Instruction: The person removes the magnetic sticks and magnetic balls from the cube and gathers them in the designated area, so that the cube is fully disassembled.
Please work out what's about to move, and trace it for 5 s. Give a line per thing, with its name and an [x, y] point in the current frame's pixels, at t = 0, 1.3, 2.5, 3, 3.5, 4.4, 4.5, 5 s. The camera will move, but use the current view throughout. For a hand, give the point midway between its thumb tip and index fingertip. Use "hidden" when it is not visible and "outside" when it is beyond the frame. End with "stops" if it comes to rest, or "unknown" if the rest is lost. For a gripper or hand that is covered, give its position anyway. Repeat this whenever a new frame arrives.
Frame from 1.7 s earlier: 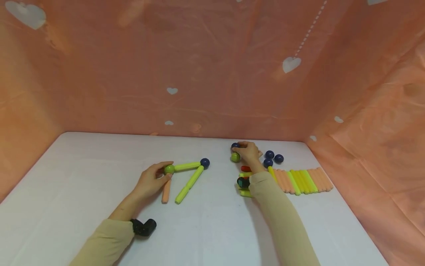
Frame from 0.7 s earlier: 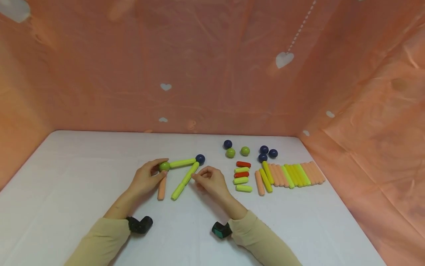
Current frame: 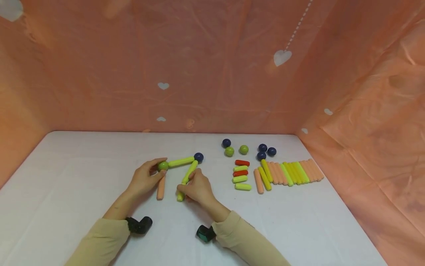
short lime magnetic stick: [181, 194] [239, 190] [243, 191] stops
long lime magnetic stick: [190, 171] [190, 171] [190, 171] [189, 173] [203, 167] [221, 167] [226, 167] [253, 176]
right hand: [181, 184] [231, 189] [204, 167] [193, 163] [198, 163] [214, 162] [219, 162] [245, 166]

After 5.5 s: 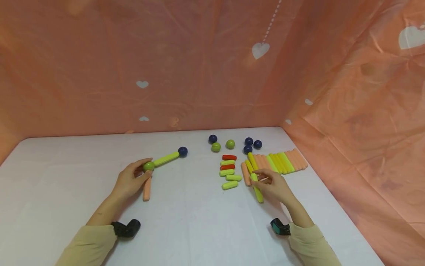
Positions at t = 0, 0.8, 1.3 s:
long lime magnetic stick: [257, 188] [266, 200] hidden
right hand: [251, 178] [255, 190] [225, 167]

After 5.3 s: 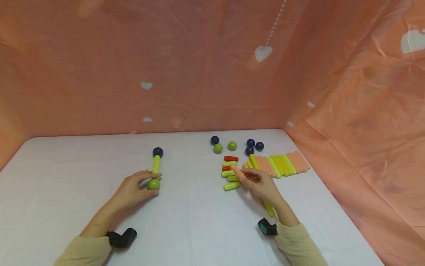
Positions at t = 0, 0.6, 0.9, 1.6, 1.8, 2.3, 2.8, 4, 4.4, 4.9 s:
long peach magnetic stick: [240, 175] [266, 184] [269, 191] stops
green magnetic ball: [153, 185] [153, 184] [153, 184] [155, 185] [157, 188] [162, 193] [161, 193] [163, 199] [181, 182] [196, 145]
long lime magnetic stick: [156, 167] [156, 167] [156, 167] [157, 167] [158, 170] [158, 175] stops
left hand: [158, 184] [157, 184] [157, 185] [157, 184] [158, 187] [154, 182] [151, 163] stops
right hand: [237, 176] [264, 184] [268, 192] [240, 174] [215, 177] [187, 182] [168, 190] [159, 200] [177, 181] [192, 144]

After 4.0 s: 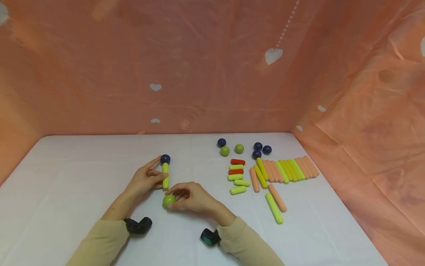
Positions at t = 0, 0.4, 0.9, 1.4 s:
green magnetic ball: [169, 201] [187, 184] [203, 147] [202, 143]
right hand: [165, 201] [183, 183] [199, 146] [199, 141]

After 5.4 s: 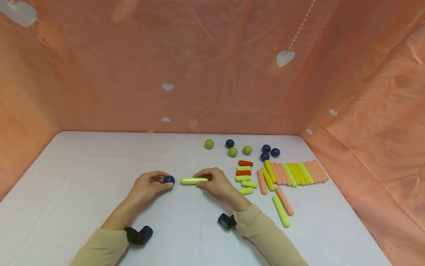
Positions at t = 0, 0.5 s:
long lime magnetic stick: [194, 181] [222, 173]
right hand: [191, 181] [220, 174]

